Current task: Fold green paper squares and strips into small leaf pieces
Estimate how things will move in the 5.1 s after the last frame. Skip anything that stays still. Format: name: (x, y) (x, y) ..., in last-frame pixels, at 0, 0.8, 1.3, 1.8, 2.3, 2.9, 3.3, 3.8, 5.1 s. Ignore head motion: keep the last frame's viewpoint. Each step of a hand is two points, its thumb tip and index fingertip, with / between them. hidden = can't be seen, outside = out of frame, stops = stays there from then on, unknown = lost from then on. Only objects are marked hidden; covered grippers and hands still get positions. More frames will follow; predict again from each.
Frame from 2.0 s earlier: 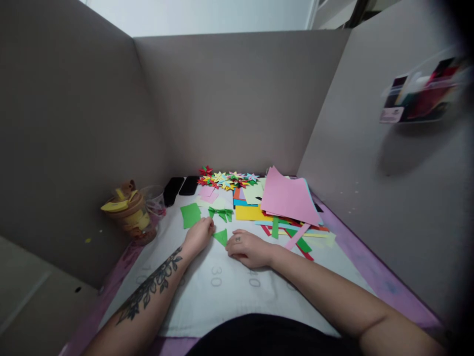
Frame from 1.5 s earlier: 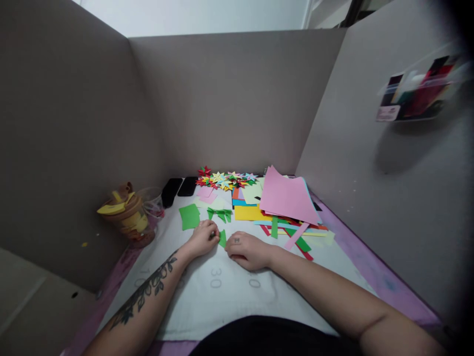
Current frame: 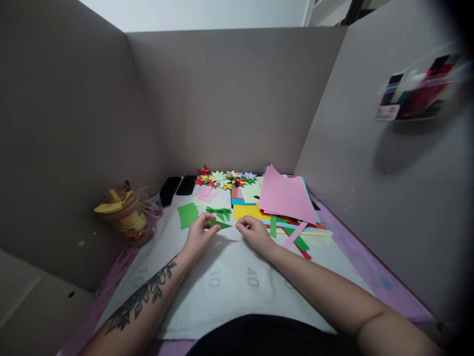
left hand: (219, 226)/(215, 220) (222, 233)/(222, 230) (224, 233)/(221, 225) (225, 234)/(223, 226) (222, 226)/(219, 222) (224, 228)/(220, 223) (221, 226)/(215, 221) (222, 230)/(218, 215) (225, 237)/(230, 230)
right hand: (238, 224)/(238, 228) (234, 234)/(233, 236) (232, 234)/(232, 235) stops

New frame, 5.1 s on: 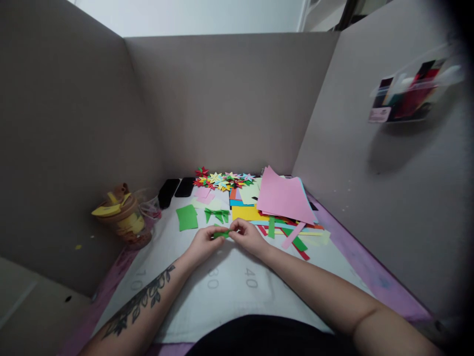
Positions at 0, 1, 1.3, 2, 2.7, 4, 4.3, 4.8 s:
left hand: (224, 239)/(228, 231) (226, 241)/(230, 231) (227, 240)/(227, 230) (227, 235)/(227, 230) (224, 233)/(222, 228) (223, 230)/(215, 220) (226, 238)/(223, 225) (225, 235)/(219, 223)
right hand: (230, 233)/(231, 232) (232, 232)/(231, 235) (230, 236)/(229, 239) (230, 233)/(230, 229) (236, 228)/(239, 220) (235, 231)/(236, 235) (228, 235)/(229, 239) (230, 237)/(234, 238)

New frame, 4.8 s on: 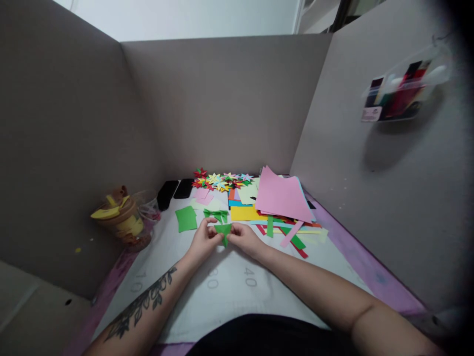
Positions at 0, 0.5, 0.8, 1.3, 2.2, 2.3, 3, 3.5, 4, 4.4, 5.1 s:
left hand: (224, 235)/(218, 223) (227, 243)/(223, 230) (227, 238)/(221, 228) (225, 232)/(217, 228) (224, 240)/(224, 234) (223, 238)/(224, 235) (224, 232)/(218, 235) (224, 229)/(222, 233) (227, 234)/(222, 239) (226, 233)/(218, 240) (219, 226)/(216, 234)
right hand: (228, 237)/(233, 238) (228, 234)/(231, 232) (230, 235)/(229, 232) (230, 236)/(225, 235) (231, 234)/(230, 231) (230, 234)/(229, 231) (228, 227)/(234, 225) (228, 230)/(233, 226) (229, 231)/(233, 227) (228, 232)/(230, 227) (228, 232)/(230, 225)

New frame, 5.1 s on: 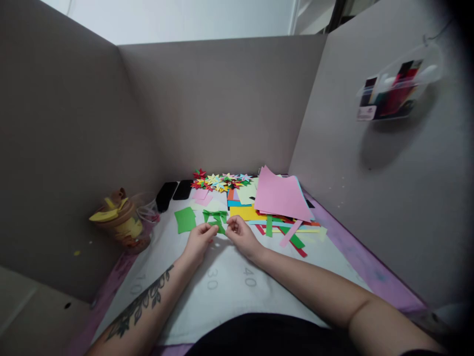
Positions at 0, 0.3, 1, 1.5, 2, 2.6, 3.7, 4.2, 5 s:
folded green paper leaf: (221, 227) (224, 235) (229, 235) (226, 227) (224, 230) (226, 236) (229, 241) stops
left hand: (218, 227)/(215, 234) (223, 231)/(221, 231) (225, 234)/(225, 231) (220, 229)/(218, 234) (221, 231)/(220, 234) (225, 235)/(226, 235) (225, 241)/(228, 242) (226, 240)/(227, 243) (224, 235)/(224, 240)
right hand: (227, 232)/(229, 225) (229, 235)/(227, 227) (233, 229)/(227, 228) (232, 219)/(230, 225) (229, 228)/(230, 226) (229, 233)/(228, 235) (232, 238)/(230, 240) stops

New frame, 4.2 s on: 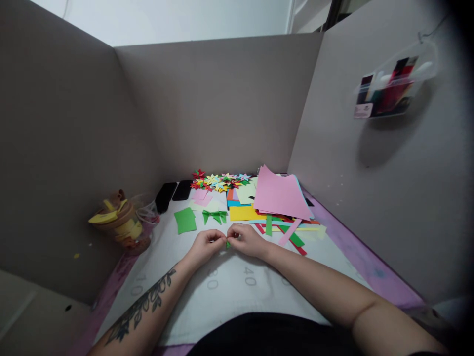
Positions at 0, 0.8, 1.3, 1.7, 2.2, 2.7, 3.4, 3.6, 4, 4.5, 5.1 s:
folded green paper leaf: (228, 244) (228, 243) (225, 239) (226, 240) (221, 235) (226, 241) (226, 236) (226, 242) (228, 246) (228, 205) (215, 208)
left hand: (226, 240)/(226, 243) (223, 235)/(223, 240) (226, 241)/(224, 232) (229, 244)/(227, 238) (216, 230)/(216, 234) (224, 235)/(222, 242) (221, 232)/(220, 237) (221, 238)/(220, 243) (220, 237)/(220, 241) (191, 223)/(193, 224) (188, 228)/(189, 229)
right hand: (231, 239)/(229, 241) (231, 238)/(229, 242) (230, 238)/(231, 241) (231, 238)/(232, 242) (231, 237)/(232, 240) (226, 234)/(229, 237) (230, 230)/(232, 234) (228, 237)/(228, 239) (229, 240)/(230, 242) (229, 200)/(231, 201) (217, 201)/(215, 202)

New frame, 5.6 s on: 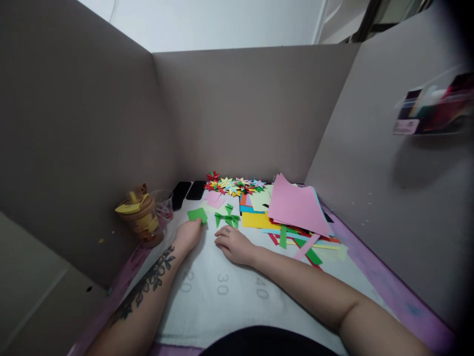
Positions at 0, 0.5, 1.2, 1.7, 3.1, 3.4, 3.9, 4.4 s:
green paper square: (199, 218) (239, 245) (232, 235) (237, 237) (242, 239) stops
left hand: (201, 227)/(201, 226) (235, 237)/(231, 239) (228, 233)/(222, 230) (235, 239)/(228, 237) (234, 239)/(228, 243) stops
right hand: (221, 246)/(215, 246) (245, 238)/(246, 223) (248, 243)/(238, 239) (243, 237)/(244, 236) (246, 234)/(251, 234) stops

